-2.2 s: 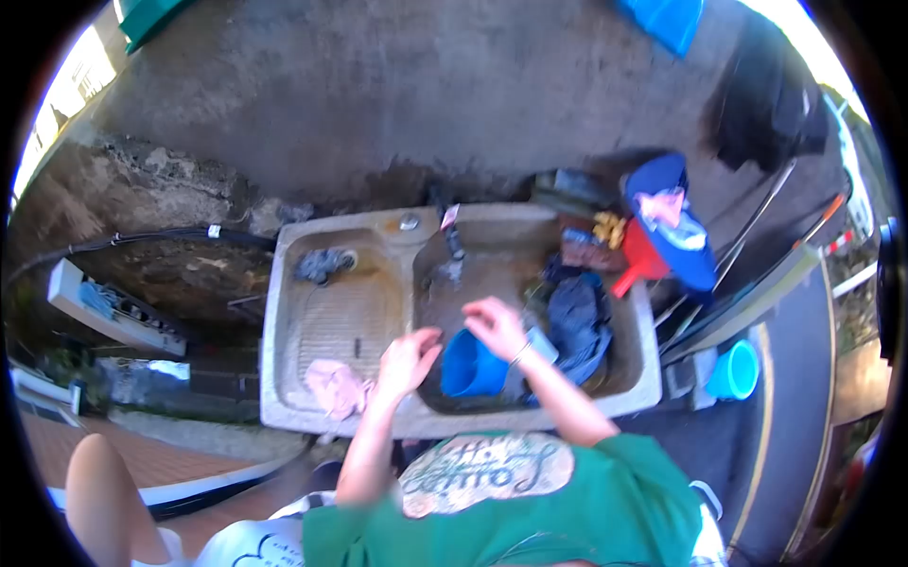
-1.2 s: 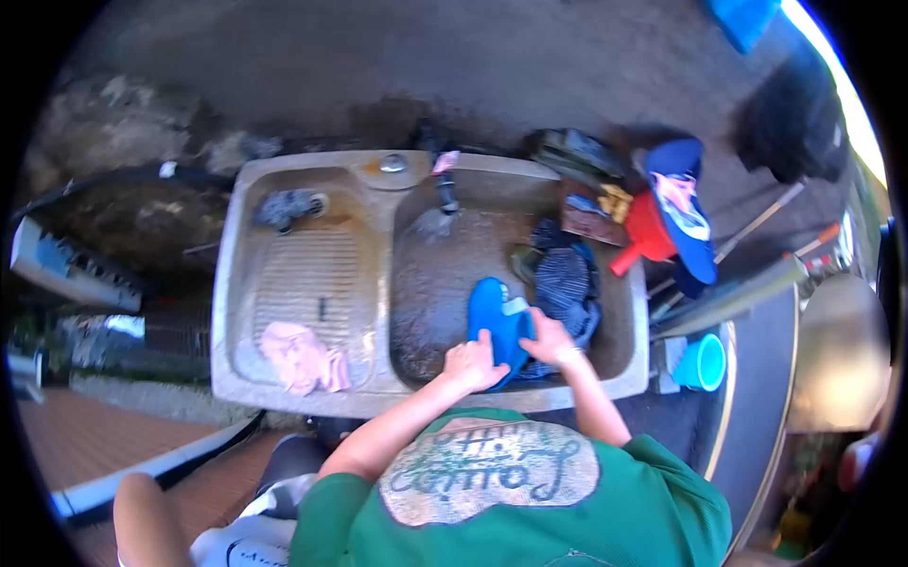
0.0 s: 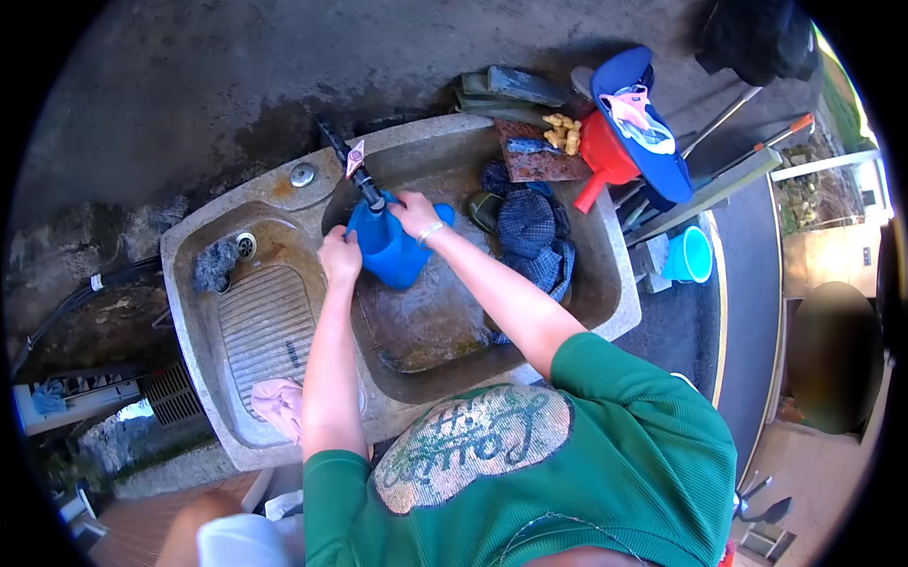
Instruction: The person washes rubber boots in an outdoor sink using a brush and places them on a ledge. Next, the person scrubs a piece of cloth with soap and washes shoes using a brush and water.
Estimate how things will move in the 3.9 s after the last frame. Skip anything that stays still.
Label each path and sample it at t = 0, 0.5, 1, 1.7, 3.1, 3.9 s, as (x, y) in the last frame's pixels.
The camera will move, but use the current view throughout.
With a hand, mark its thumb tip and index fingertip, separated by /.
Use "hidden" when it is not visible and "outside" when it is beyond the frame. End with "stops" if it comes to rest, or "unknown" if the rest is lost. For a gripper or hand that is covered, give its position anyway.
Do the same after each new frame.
blue rubber boot with orange sole: (394, 245) (406, 240) (396, 224) (388, 219) (377, 223) (424, 228)
pale blue scrub brush: hidden (472, 238) (365, 248) (355, 245) (414, 181) (459, 206)
left hand: (353, 230)/(347, 229) (371, 253)/(353, 256) (327, 262)/(328, 273) (319, 264)/(315, 269) (320, 262)/(307, 271) (401, 315)/(421, 287)
right hand: (388, 204)/(393, 200) (458, 272)/(466, 244) (361, 274)/(356, 246) (346, 277)/(341, 248) (395, 200)/(410, 184) (451, 203)/(459, 188)

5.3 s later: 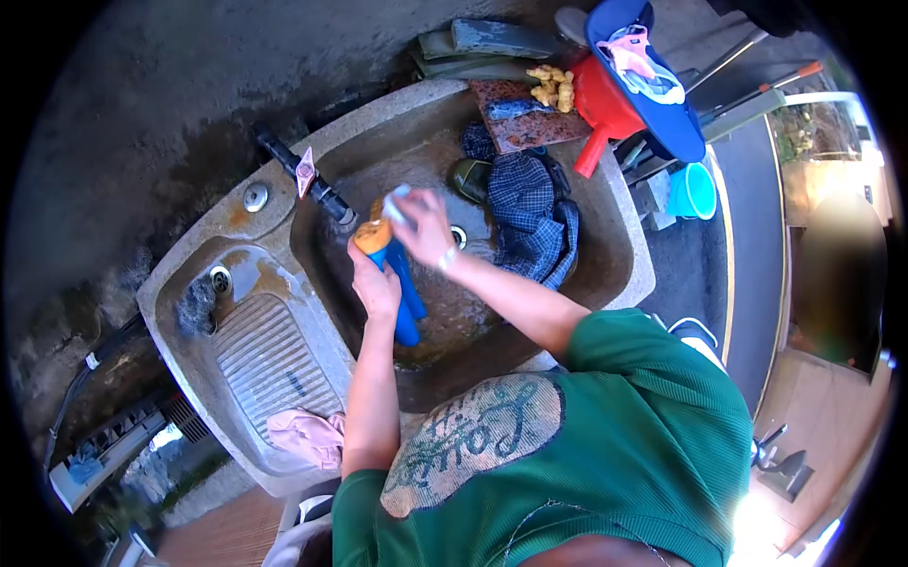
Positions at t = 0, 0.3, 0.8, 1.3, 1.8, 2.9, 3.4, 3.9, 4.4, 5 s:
blue rubber boot with orange sole: (394, 278) (406, 260) (395, 268) (388, 274) (382, 267) (382, 276) (386, 258) (395, 260) (397, 261) (396, 270)
pale blue scrub brush: (396, 206) (417, 199) (389, 234) (382, 250) (377, 185) (368, 202) (362, 240) (374, 174) (390, 189) (369, 215)
left hand: (384, 262)/(351, 240) (391, 282)/(381, 250) (392, 272)/(365, 241) (389, 280)/(356, 264) (392, 274)/(356, 264) (380, 272)/(350, 265) (386, 270)/(353, 260) (387, 271)/(356, 252) (361, 262)/(367, 254) (360, 263)/(363, 259)
right hand: (397, 224)/(393, 200) (409, 221)/(404, 205) (383, 245)/(388, 218) (394, 265)/(375, 248) (381, 202)/(369, 185) (371, 221)/(366, 207) (374, 256)/(362, 242) (375, 189)/(375, 180) (390, 211)/(384, 195) (373, 238)/(362, 223)

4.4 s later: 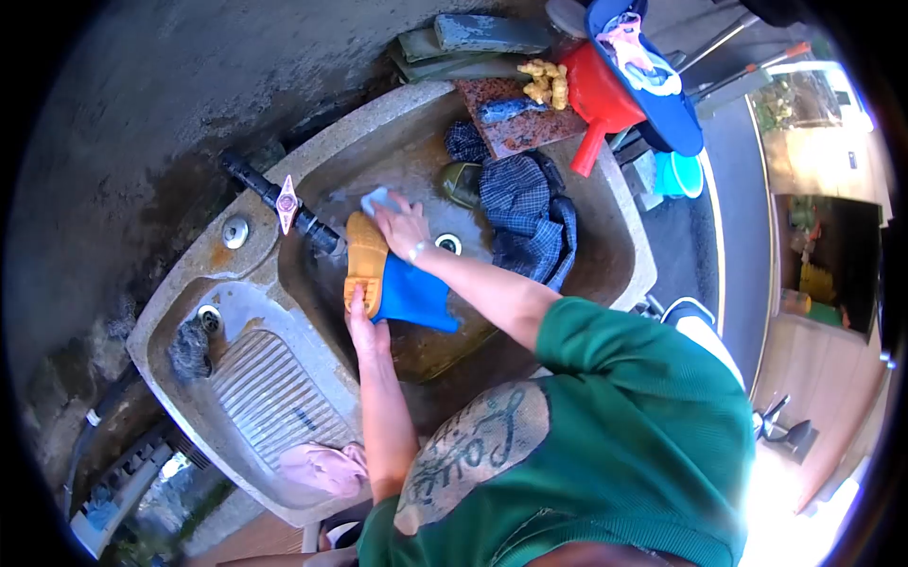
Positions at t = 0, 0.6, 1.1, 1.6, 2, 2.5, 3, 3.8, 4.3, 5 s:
blue rubber boot with orange sole: (393, 281) (393, 289) (391, 279) (448, 288) (451, 335) (428, 356) (352, 353) (346, 327) (305, 353) (318, 347)
pale blue scrub brush: (377, 203) (358, 236) (365, 191) (398, 209) stops
left hand: (356, 286)/(360, 276) (354, 286)/(356, 279) (375, 298)/(351, 282) (451, 362)/(396, 306) (436, 368)/(391, 338) (420, 383)/(369, 341) (402, 376)/(330, 360) (397, 363)/(370, 348) (384, 383)/(362, 371) (383, 371)/(373, 353)
right hand: (380, 227)/(371, 211) (366, 260)/(353, 245) (365, 208)/(362, 196) (462, 230)/(455, 190) (485, 272)/(493, 235) (482, 331)/(459, 276) (387, 332)/(373, 321) (376, 330)/(376, 313) (358, 341)/(346, 298) (370, 331)/(366, 298)

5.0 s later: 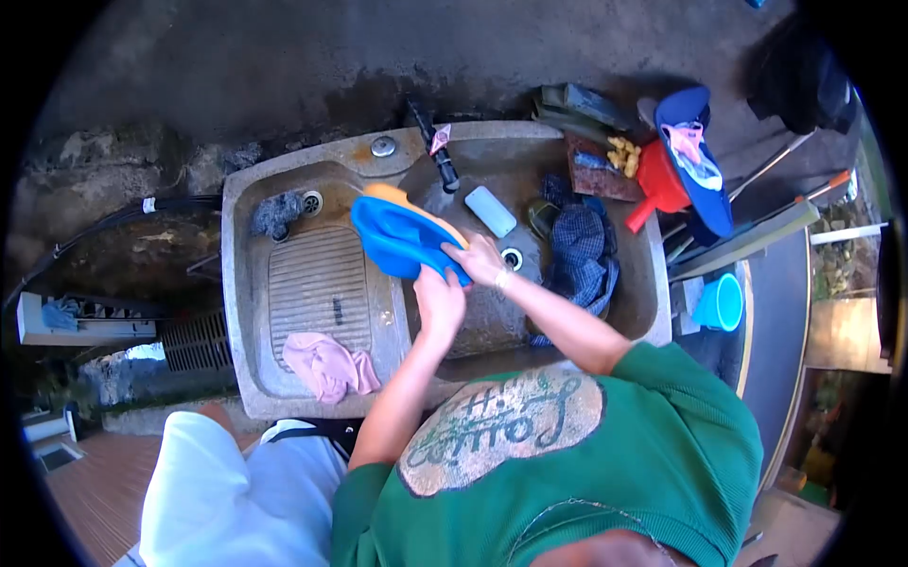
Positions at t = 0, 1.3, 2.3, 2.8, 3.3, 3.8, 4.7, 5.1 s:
blue rubber boot with orange sole: (406, 235) (469, 255) (407, 254) (398, 246) (497, 251) (470, 252) (454, 233) (471, 228)
left hand: (447, 267)/(445, 254) (480, 291)/(482, 291) (444, 257)/(448, 268) (442, 255)/(445, 265) (484, 285)/(471, 262) (468, 277)/(470, 287) (458, 254)/(460, 261) (439, 263)/(434, 256)
right hand: (447, 248)/(453, 231) (514, 258)/(535, 221) (436, 249)/(438, 250) (441, 255)/(450, 266) (474, 245)/(459, 229) (505, 248)/(522, 218) (478, 208)/(495, 195) (504, 171)/(518, 160)

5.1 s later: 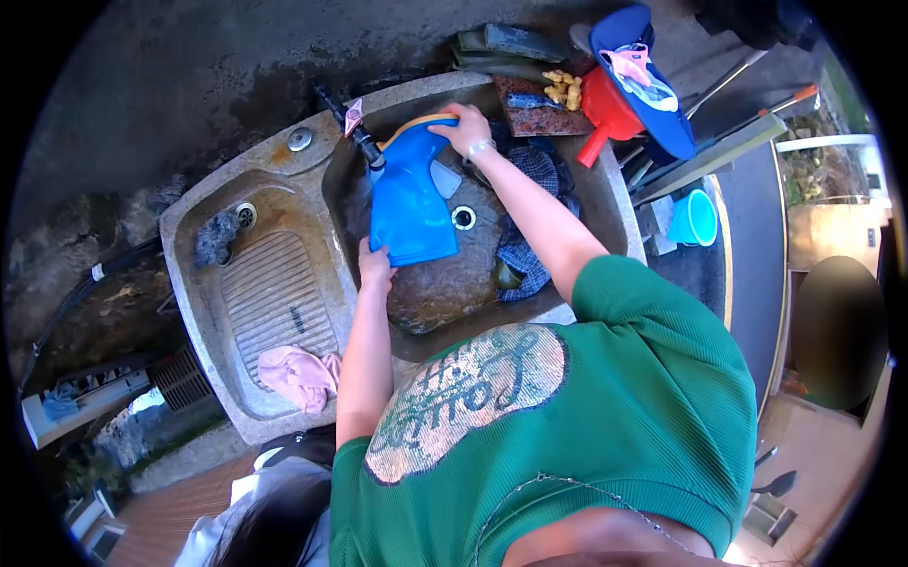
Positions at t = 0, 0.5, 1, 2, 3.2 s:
blue rubber boot with orange sole: (410, 198) (416, 221) (415, 256) (406, 224) (405, 219)
left hand: (387, 242)/(380, 235) (376, 218)/(376, 233) (366, 225)/(388, 242) (368, 185)/(354, 174) (369, 203)/(345, 187)
right hand: (432, 132)/(445, 116) (426, 170)/(433, 147) (438, 275)/(426, 248) (401, 161)/(403, 162) (398, 157)/(397, 157)

